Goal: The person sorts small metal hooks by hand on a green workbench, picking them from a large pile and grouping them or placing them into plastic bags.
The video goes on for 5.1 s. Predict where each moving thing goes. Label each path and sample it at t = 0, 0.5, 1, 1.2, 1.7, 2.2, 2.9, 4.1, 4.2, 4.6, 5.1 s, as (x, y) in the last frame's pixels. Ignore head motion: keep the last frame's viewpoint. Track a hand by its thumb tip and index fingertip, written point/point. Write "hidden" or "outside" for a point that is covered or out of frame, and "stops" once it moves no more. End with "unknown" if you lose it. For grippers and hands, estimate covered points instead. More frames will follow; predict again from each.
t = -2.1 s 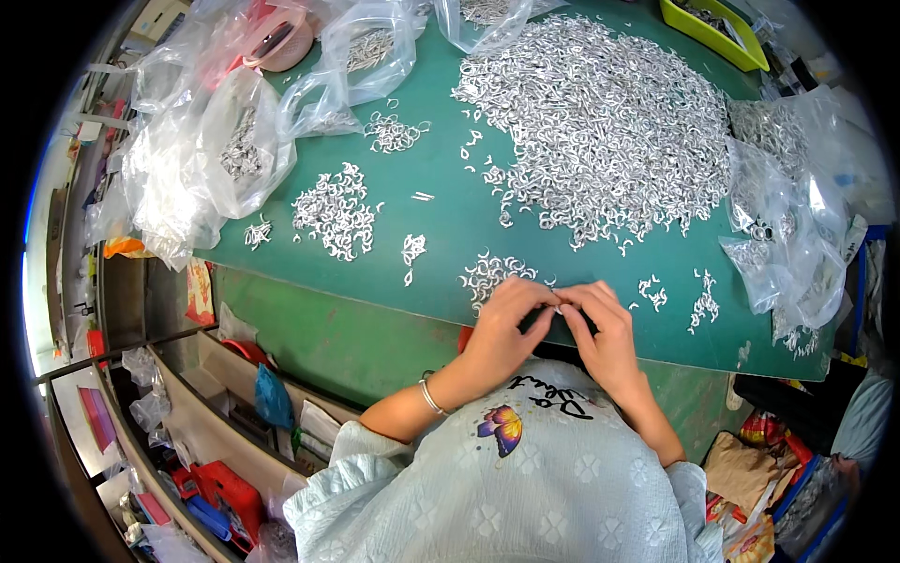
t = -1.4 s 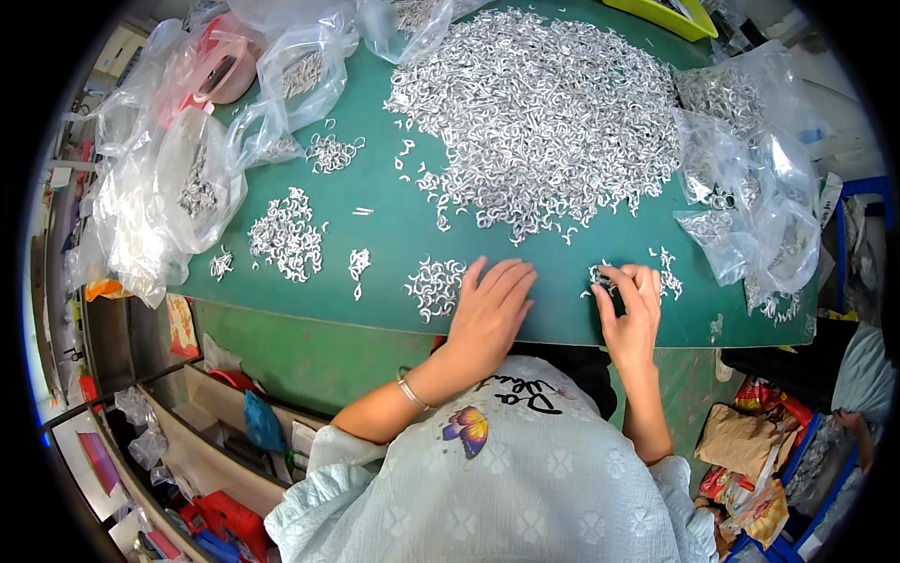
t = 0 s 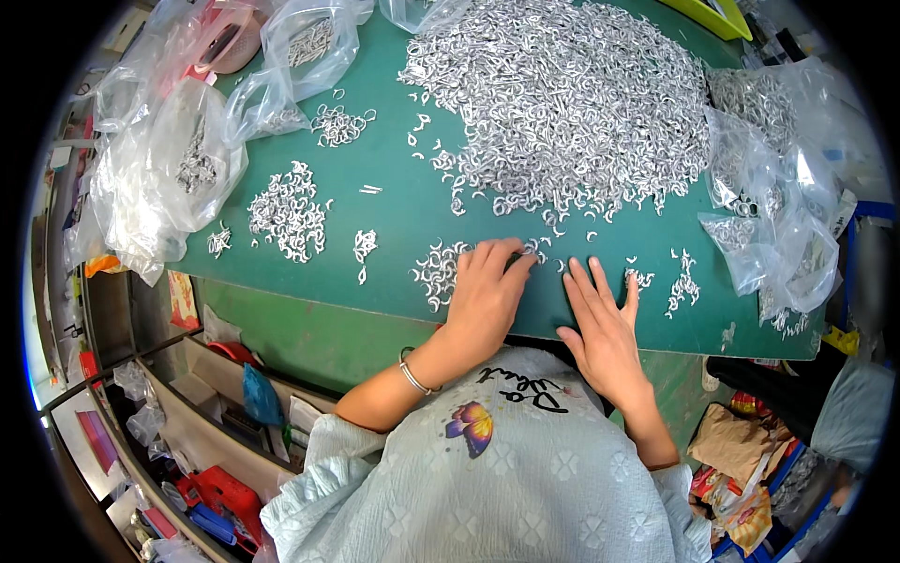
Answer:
right hand: (561, 333)/(568, 279) (583, 320)/(612, 263) (567, 312)/(580, 261) (558, 348)/(571, 293) (572, 331)/(588, 273) (581, 332)/(587, 278) (541, 364)/(547, 303) (535, 317)/(546, 256) (538, 320)/(546, 260) (552, 322)/(563, 266) (532, 354)/(538, 291)

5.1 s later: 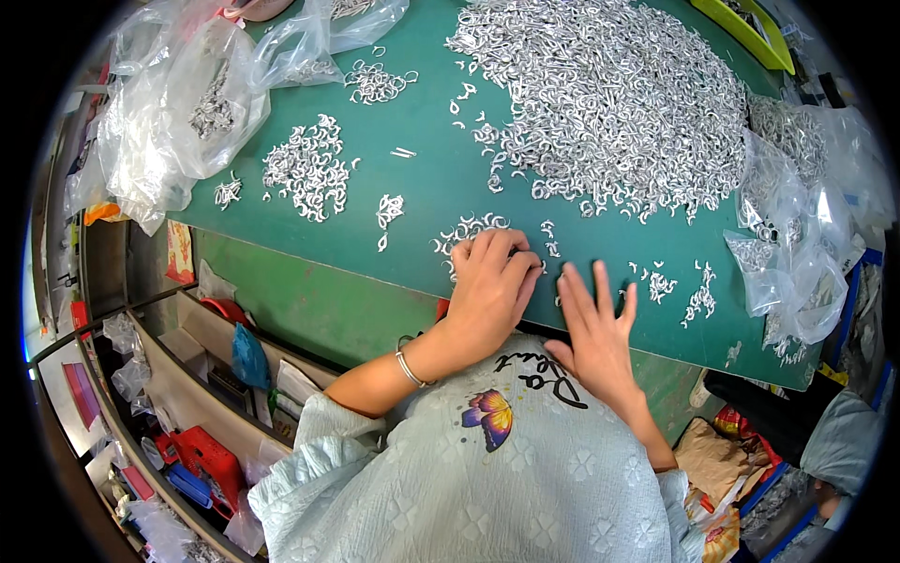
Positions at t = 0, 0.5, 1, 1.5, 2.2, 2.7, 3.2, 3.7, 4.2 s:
small pile of curved metal hooks: (463, 238) (463, 238) (463, 238) (463, 238) (464, 248) (437, 241) (421, 222) (417, 212) (433, 201)
left hand: (531, 275)/(536, 262) (549, 312)/(558, 292) (521, 279)/(530, 260) (482, 283)/(448, 228) (415, 227)/(413, 194) (406, 253)/(415, 225) (400, 260)/(411, 239) stops
right hand: (544, 345)/(560, 283) (570, 302)/(580, 247) (571, 310)/(595, 252) (581, 321)/(614, 263) (484, 298)/(482, 214) (451, 265)/(433, 205) (433, 242)/(412, 194) (427, 236)/(400, 191) (428, 152)/(433, 137)

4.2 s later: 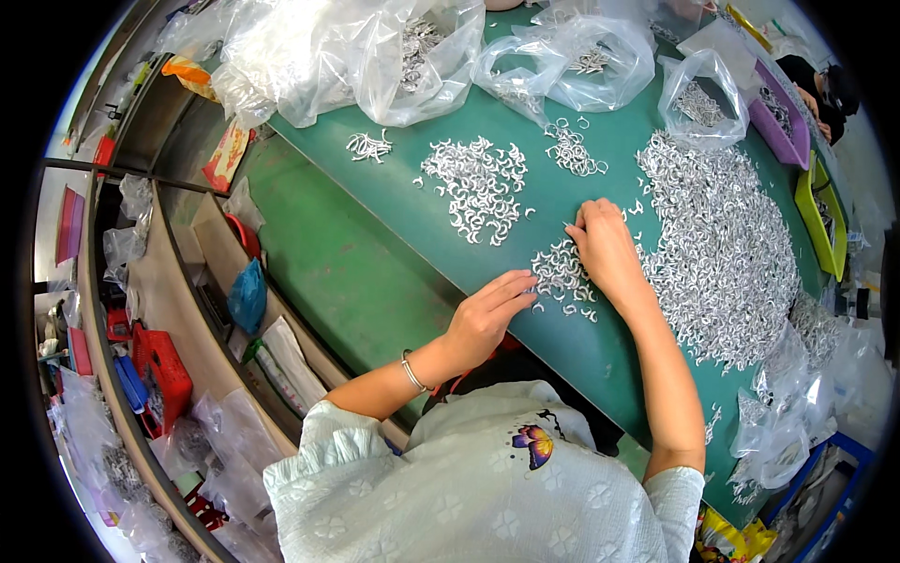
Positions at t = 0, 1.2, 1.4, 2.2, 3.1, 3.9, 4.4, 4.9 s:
small pile of curved metal hooks: (562, 276) (562, 276) (562, 276) (551, 272) (546, 223) stops
bunch of leaf-shaped metal links: hidden hidden hidden hidden (532, 280) (503, 346) (489, 377) (625, 460)
left hand: (512, 305)/(530, 295) (513, 300)/(530, 291) (513, 306)/(528, 294) (512, 304)/(526, 292) (530, 280)/(538, 263) (487, 300)/(505, 313) (499, 356)/(510, 365) (643, 450)/(639, 464)
right hand: (572, 231)/(583, 221) (617, 103)/(622, 94) (594, 231)/(587, 199) (535, 296)/(528, 251) (574, 223)/(563, 209) (480, 372)/(475, 327) (606, 391)/(609, 378) (704, 458)/(708, 450)

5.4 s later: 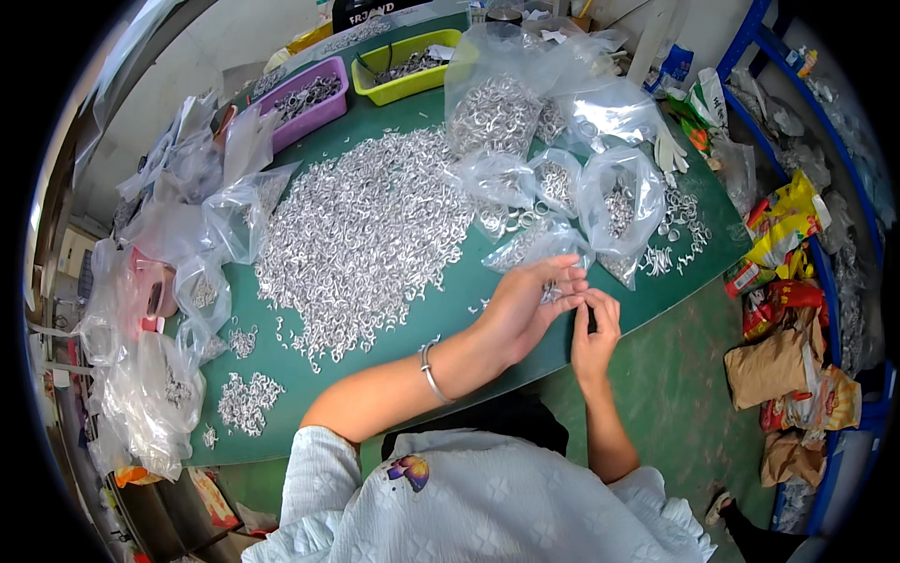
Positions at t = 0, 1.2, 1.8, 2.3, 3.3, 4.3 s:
small cluster of metal hooks: hidden (451, 350) (478, 336) hidden hidden hidden
left hand: (560, 265)/(576, 260) (446, 370)/(440, 334) (464, 336)/(460, 294) (372, 345)/(364, 315) (378, 358)/(371, 350) (345, 346)/(344, 335)
right hand: (582, 305)/(580, 295) (554, 323)/(552, 306) (537, 328)/(534, 309) (385, 340)/(375, 303) (415, 335)/(414, 320) (421, 328)/(409, 316)

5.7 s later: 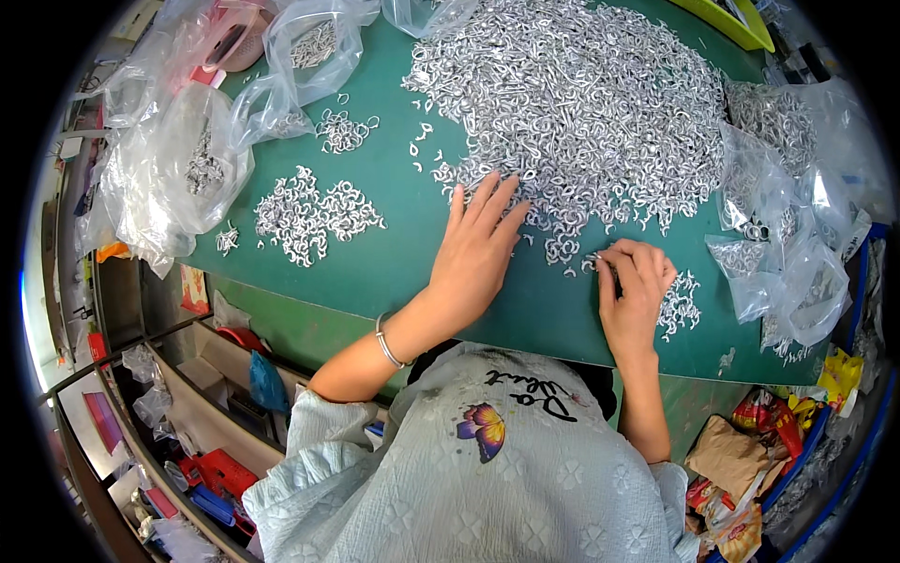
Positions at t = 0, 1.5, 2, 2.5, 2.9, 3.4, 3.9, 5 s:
left hand: (511, 239)/(528, 204) (431, 293)/(440, 278) (477, 213)/(485, 191) (476, 226)/(479, 209) (474, 295)/(472, 278) (469, 219)/(468, 181) (503, 259)/(522, 224) (530, 297)/(548, 278)
right hand: (599, 265)/(604, 256) (543, 270)/(541, 241) (508, 232)/(514, 216) (514, 286)/(519, 280) (531, 185)/(534, 175) (539, 221)/(540, 194) (559, 318)/(584, 259) (595, 260)/(600, 250)

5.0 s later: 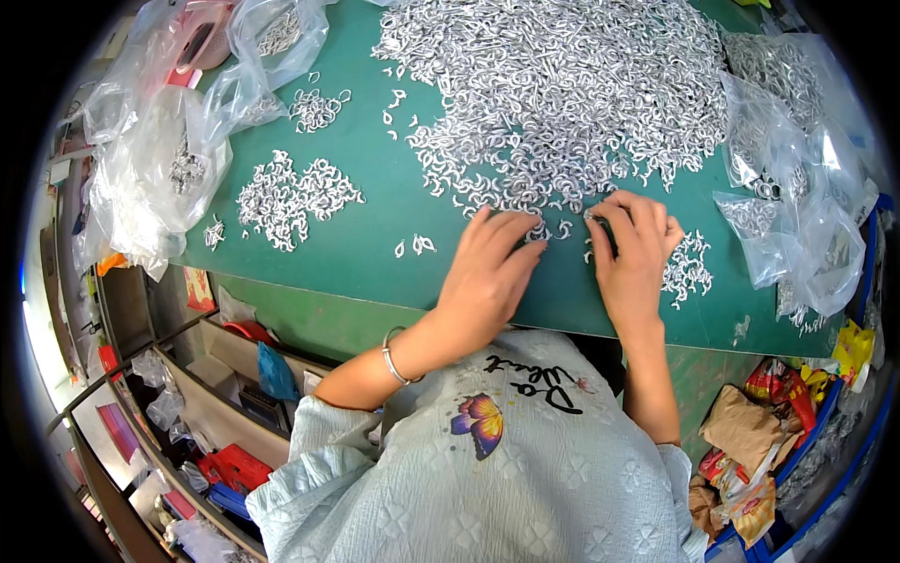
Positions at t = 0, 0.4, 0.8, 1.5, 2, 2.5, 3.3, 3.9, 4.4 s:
small leaf-shaped metal link: hidden (607, 213) (629, 224) (559, 259) (551, 278) (434, 249) (412, 240) stops
left hand: (526, 265)/(543, 243) (439, 263)/(445, 240) (444, 264)/(451, 246) (562, 276)/(564, 248) (555, 286)/(556, 268) (438, 257)/(439, 237) (537, 291)/(543, 273) (568, 276)/(588, 256) (574, 278)/(593, 259)
right hand: (595, 222)/(600, 211) (614, 221)/(614, 213) (630, 229)/(635, 220) (570, 265)/(574, 251) (567, 279)/(563, 264) (596, 244)/(591, 234) (611, 273)/(615, 260) (651, 270)/(656, 258) (610, 282)/(612, 269)

